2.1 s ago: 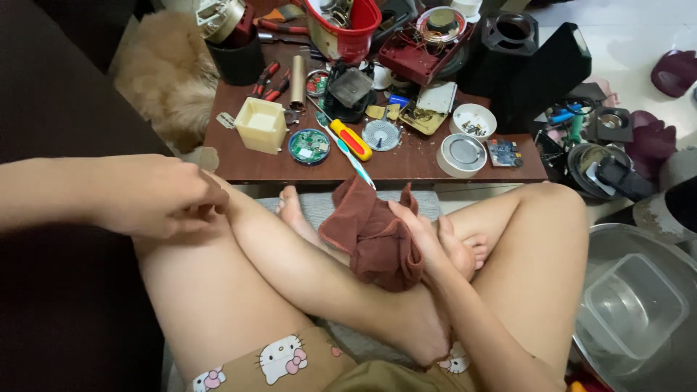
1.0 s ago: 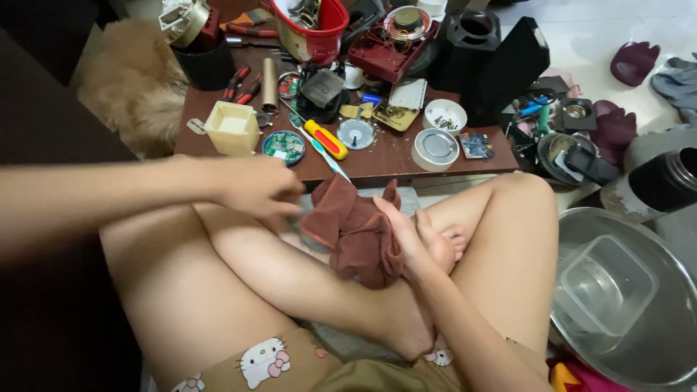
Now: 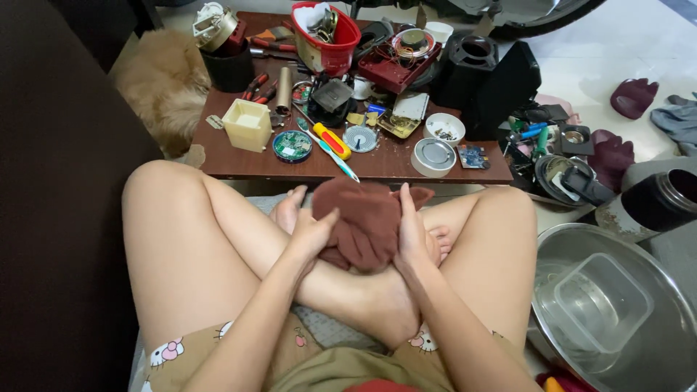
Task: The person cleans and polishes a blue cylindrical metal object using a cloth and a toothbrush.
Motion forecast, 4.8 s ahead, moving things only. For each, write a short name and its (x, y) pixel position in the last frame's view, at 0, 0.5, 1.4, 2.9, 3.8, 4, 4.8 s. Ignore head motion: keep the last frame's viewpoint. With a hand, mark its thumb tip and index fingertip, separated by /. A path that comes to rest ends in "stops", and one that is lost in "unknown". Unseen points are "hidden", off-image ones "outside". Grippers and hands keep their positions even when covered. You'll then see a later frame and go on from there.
brown cloth: (362, 222) (343, 211) (348, 254) (347, 230) (347, 229) stops
blue metal cylinder: hidden (391, 191) (339, 230) hidden (357, 208) stops
left hand: (339, 210)/(340, 199) (261, 188)/(281, 167) (322, 203)/(319, 205) (351, 225)/(340, 205) (350, 225)/(337, 195) (346, 216)/(336, 194) (316, 192)/(338, 195)
right hand: (408, 187)/(389, 192) (425, 181)/(412, 193) (379, 196)/(385, 208) (353, 232)/(355, 210) (359, 233)/(357, 213) (355, 237)/(355, 211) (358, 243)/(355, 226)

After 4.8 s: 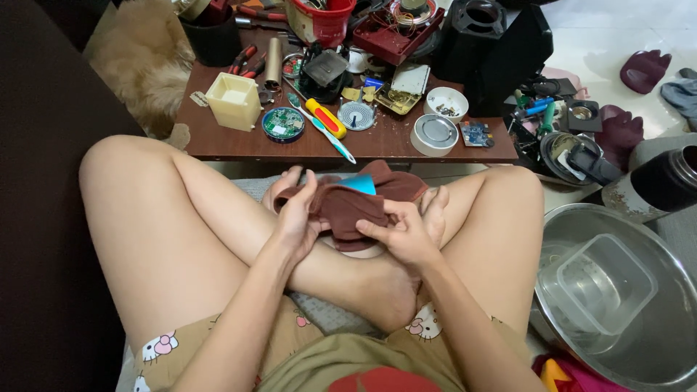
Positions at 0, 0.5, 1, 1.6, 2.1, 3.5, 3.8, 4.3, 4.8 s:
brown cloth: (351, 209) (351, 209) (351, 214) (350, 216) (350, 218) (325, 220) (330, 215) (352, 216) (348, 214)
blue metal cylinder: (358, 185) (357, 183) (354, 189) (353, 193) (352, 196) hidden hidden (337, 199) (328, 195)
left hand: (313, 173)/(337, 177) (326, 184)/(331, 179) (325, 192)/(329, 191) (323, 178)/(336, 190) (329, 187)/(334, 194) (310, 183)/(327, 181) (308, 180)/(321, 177) (326, 186)/(335, 184) (316, 174)/(330, 180)
right hand: (358, 227)/(354, 209) (363, 220)/(358, 200) (361, 225)/(357, 206) (360, 227)/(354, 209) (359, 230)/(354, 213) (310, 207)/(309, 178) (331, 186)/(325, 181) (354, 204)/(351, 184) (348, 204)/(346, 188)

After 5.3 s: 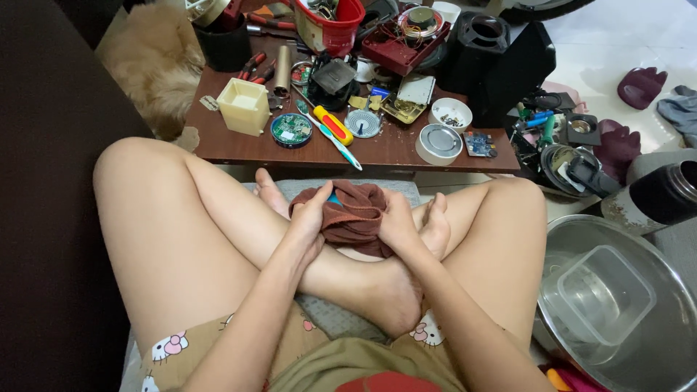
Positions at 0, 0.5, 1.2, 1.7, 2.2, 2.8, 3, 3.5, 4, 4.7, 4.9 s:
brown cloth: (353, 220) (353, 218) (351, 222) (355, 216) (349, 224) (387, 210) (364, 193) (337, 205) (358, 228) (359, 177) (355, 187)
blue metal cylinder: (334, 200) (332, 200) (334, 203) (340, 190) (337, 188) (334, 185) (323, 189) (311, 201) (326, 202) (321, 191) (320, 188)
left hand: (328, 182)/(340, 187) (327, 184)/(338, 187) (333, 188)/(344, 192) (328, 186)/(336, 182) (336, 181)/(333, 201) (295, 166)/(279, 168) (297, 161)/(288, 167) (291, 167)/(293, 172) (305, 168)/(290, 173) (290, 168)/(292, 174) (300, 170)/(315, 182)
right hand: (356, 207)/(352, 195) (356, 208)/(353, 194) (360, 208)/(357, 198) (363, 203)/(355, 196) (366, 215)/(360, 205) (436, 177)/(423, 166) (378, 200)/(383, 171) (306, 226)/(347, 216) (334, 238)/(370, 209) (296, 194)/(319, 198) (312, 188)/(333, 200)

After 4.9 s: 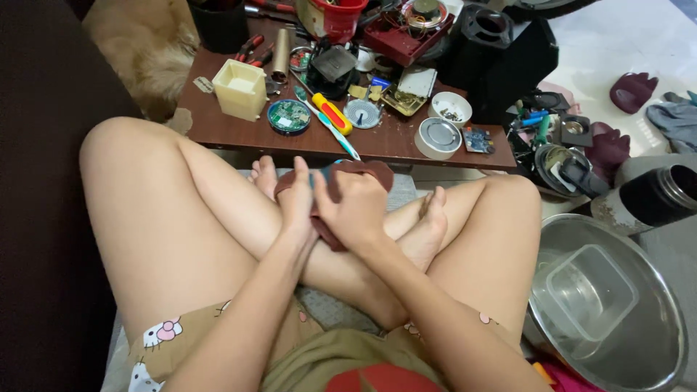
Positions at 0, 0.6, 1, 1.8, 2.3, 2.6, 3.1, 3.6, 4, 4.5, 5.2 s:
brown cloth: (354, 180) (391, 192) (328, 232) (351, 218) (348, 225) (350, 228) (348, 231) (345, 230) (350, 228) (359, 211) (351, 230)
blue metal cylinder: (318, 180) (333, 183) (335, 186) (339, 191) (352, 191) (353, 192) (346, 201) (341, 203) (349, 191) (341, 216) (339, 204)
left hand: (298, 160)/(313, 173) (297, 156)/(283, 163) (313, 163)/(328, 166) (314, 158)/(323, 172) (340, 171)/(344, 175) (346, 177)/(342, 188) (348, 175)/(333, 199) (340, 169)/(327, 194) (330, 164)/(337, 181) (351, 168)/(350, 185) (320, 164)/(285, 159)
right hand: (312, 179)/(333, 192) (439, 152)/(415, 141) (306, 202)/(310, 167) (361, 205)/(356, 185) (372, 199)/(367, 182) (369, 195)/(366, 187) (349, 207)/(357, 189) (357, 212)/(357, 188) (348, 199)/(337, 202) (368, 209)/(357, 189) (352, 203)/(346, 196)

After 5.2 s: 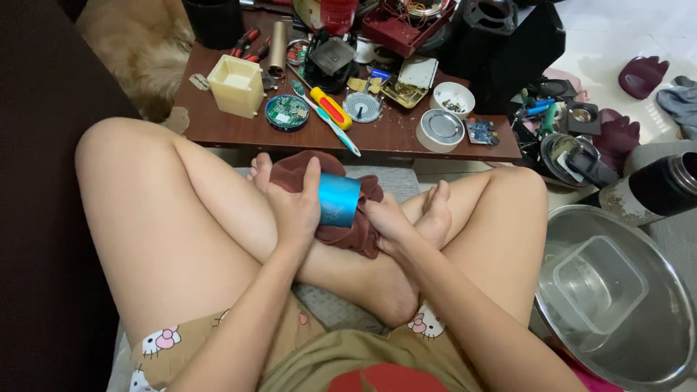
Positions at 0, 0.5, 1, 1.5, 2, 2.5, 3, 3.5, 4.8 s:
brown cloth: (351, 226) (356, 207) (362, 210) (393, 198) (414, 217) (389, 230) (455, 255) (452, 254) (485, 264)
blue metal cylinder: (338, 200) (363, 166) (379, 165) (300, 195) (329, 213) (319, 205) (337, 226) (345, 207) (332, 183)
left hand: (317, 159)/(281, 155) (316, 157)/(321, 174) (318, 163)/(277, 139) (260, 119)/(284, 143) (383, 178)/(380, 173) (377, 194)/(372, 161) (402, 212)/(365, 202) (373, 156)/(358, 161) (336, 163)/(313, 161)
right hand: (352, 198)/(345, 191) (374, 187)/(368, 177) (398, 172)/(393, 160) (429, 160)/(422, 153) (559, 157)/(509, 169) (432, 185)/(419, 181) (501, 231)/(465, 214) (417, 194)/(419, 177) (372, 198)/(387, 195)

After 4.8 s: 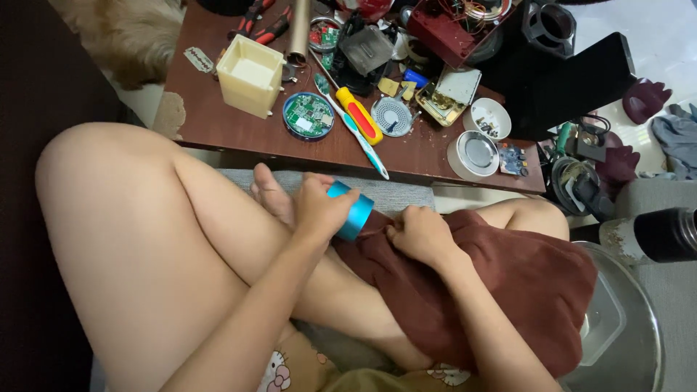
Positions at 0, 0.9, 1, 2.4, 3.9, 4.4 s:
brown cloth: (474, 289) (453, 290) stops
blue metal cylinder: (350, 211) (346, 207) (346, 207) (366, 221) stops
small tan sandpaper piece: (388, 86) (388, 86) (388, 86) (382, 197) hidden (364, 213)
round grey perforated speaker cover: (391, 117) (396, 105) (403, 117) (393, 136) stops
left hand: (357, 190)/(330, 181) (348, 187)/(329, 182) (348, 187)/(327, 182) (374, 231)/(376, 220) (373, 246)/(382, 228) (373, 245)/(381, 228)
right hand: (389, 232)/(405, 230) (392, 92)/(413, 79) (399, 104)/(405, 96) (388, 189)/(391, 190) (375, 211)/(369, 206) (367, 215)/(371, 206)

